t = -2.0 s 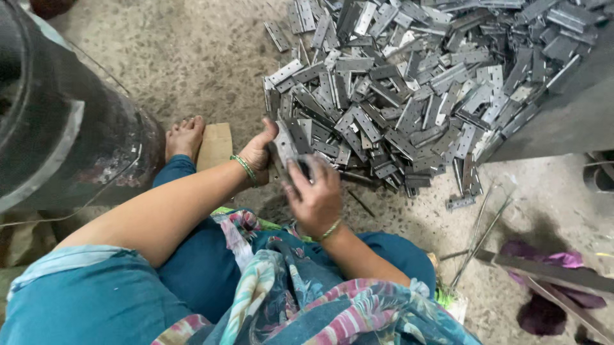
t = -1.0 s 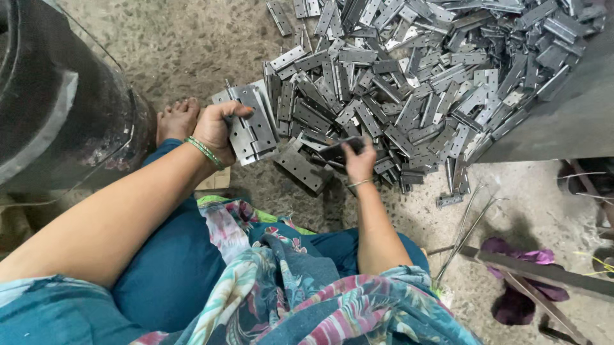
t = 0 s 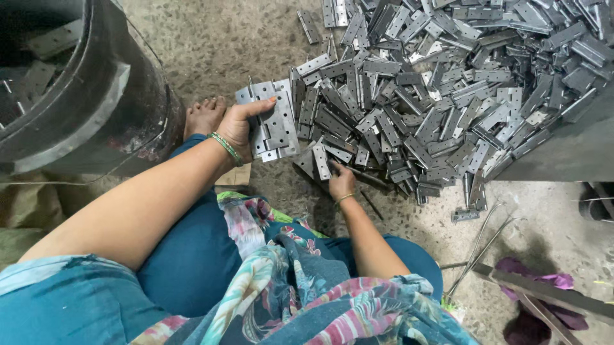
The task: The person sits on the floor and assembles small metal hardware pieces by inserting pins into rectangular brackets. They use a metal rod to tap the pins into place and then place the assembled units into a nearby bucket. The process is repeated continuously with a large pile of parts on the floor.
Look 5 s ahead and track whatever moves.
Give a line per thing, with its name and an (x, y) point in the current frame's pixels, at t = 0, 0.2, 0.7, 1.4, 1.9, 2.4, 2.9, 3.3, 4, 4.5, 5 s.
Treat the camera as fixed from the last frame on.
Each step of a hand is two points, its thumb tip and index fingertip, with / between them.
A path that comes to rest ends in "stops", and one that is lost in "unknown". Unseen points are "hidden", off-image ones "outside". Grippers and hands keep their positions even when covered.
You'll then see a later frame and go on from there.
stack of steel hinges: (269, 119) (267, 116) (272, 117) (266, 123) (262, 122) (294, 138) (303, 140) (305, 139) (310, 141) (305, 147) (293, 137)
steel hinge: (321, 161) (319, 155) (318, 151) (318, 162) (317, 136) (314, 147) (320, 143) (322, 143) (313, 140) (304, 149) hidden
left hand: (269, 101)/(279, 100) (267, 100)/(278, 99) (272, 106)/(281, 105) (263, 102)/(269, 105) (270, 114)/(271, 113) (304, 140)/(301, 128) (308, 144)/(309, 127) (306, 137)/(307, 125) (296, 107)/(316, 127) (305, 128)/(317, 137) (295, 133)/(301, 135)
right hand: (333, 170)/(329, 157) (325, 172)/(328, 160) (322, 163)/(322, 158) (318, 159)/(317, 159) (327, 152)/(319, 152) (326, 163)/(328, 151) (335, 160)/(332, 153) (332, 161)/(330, 156) (298, 190)/(305, 156) (304, 189)/(318, 154) (410, 163)/(433, 144)

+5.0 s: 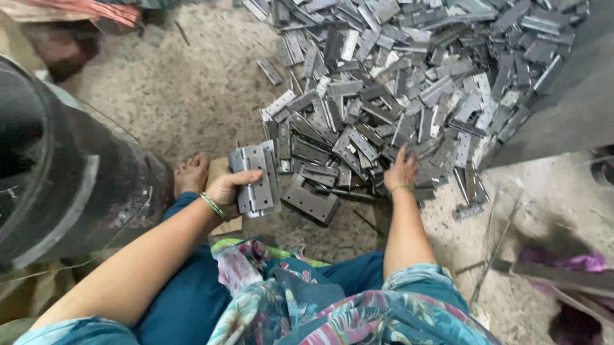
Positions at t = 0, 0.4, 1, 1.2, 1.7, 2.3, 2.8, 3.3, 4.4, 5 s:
stack of steel hinges: (255, 178) (235, 167) (239, 163) (237, 162) (236, 166) (254, 175) (275, 178) (279, 179) (280, 183) (309, 185)
steel hinge: hidden (377, 153) (307, 187) (308, 181) (302, 192) (304, 158) (289, 175) (292, 174) (281, 185) hidden
left hand: (255, 175)/(264, 175) (233, 158)/(240, 156) (238, 155)/(244, 151) (236, 155)/(242, 152) (234, 156)/(240, 153) (257, 169)/(264, 164) (284, 180)/(285, 162) (282, 183)/(284, 163) (281, 165)/(294, 169) (325, 189)/(317, 179)
right hand: (387, 166)/(403, 143) (372, 154)/(381, 150) (305, 183)/(305, 182) (302, 185)/(302, 179) (303, 187)/(307, 185) (314, 171)/(316, 162) (306, 189)/(310, 172) (313, 176)/(305, 177) (283, 239)/(279, 207) (313, 200)/(315, 182)

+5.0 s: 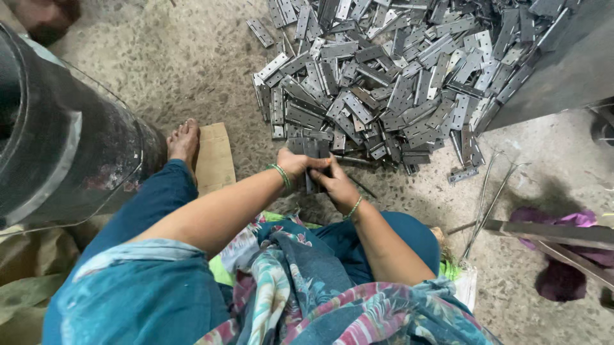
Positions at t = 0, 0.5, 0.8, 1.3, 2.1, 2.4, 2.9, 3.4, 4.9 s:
stack of steel hinges: (308, 158) (297, 162) (300, 163) (297, 165) (302, 161) (299, 162) (301, 159) (304, 160) (305, 163)
metal tapping rod: (351, 160) (351, 160) (351, 160) (349, 161) (355, 152) (308, 160) (308, 150) (303, 157) (301, 159)
left hand: (325, 163)/(317, 152) (312, 171)/(304, 160) (317, 173)/(301, 147) (314, 173)/(302, 152) (317, 170)/(305, 148) (317, 169)/(303, 147) (317, 168)/(302, 146) (317, 170)/(304, 148) (315, 172)/(307, 151)
right hand: (312, 173)/(315, 155) (305, 184)/(312, 153) (315, 176)/(310, 148) (359, 169)/(364, 155) (368, 171)/(373, 169) (329, 181)/(332, 161) (324, 177)/(325, 157) (318, 185)/(317, 164) (319, 178)/(321, 160)

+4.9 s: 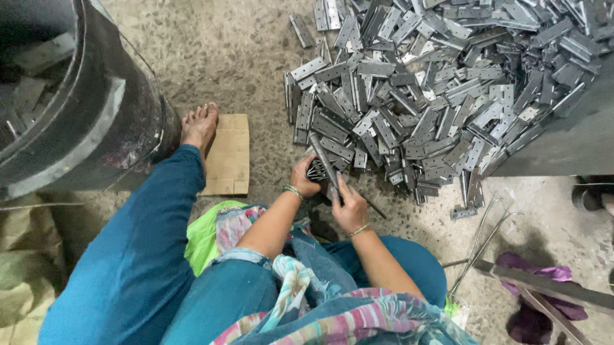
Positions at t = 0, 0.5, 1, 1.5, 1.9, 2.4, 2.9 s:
stack of steel hinges: (318, 169) (301, 151) (274, 26) outside hidden hidden hidden
metal tapping rod: (325, 165) (339, 164) (351, 172) stops
left hand: (326, 179)/(322, 158) (316, 160)/(304, 148) (273, 33)/(259, 14) outside outside (311, 123)/(332, 70) (278, 186)/(288, 150)
right hand: (335, 186)/(340, 169) (354, 190)/(357, 165) (364, 164)/(377, 149) (363, 158)/(370, 149) (359, 170)/(361, 158) (379, 160)/(391, 146) (380, 144)/(388, 137)

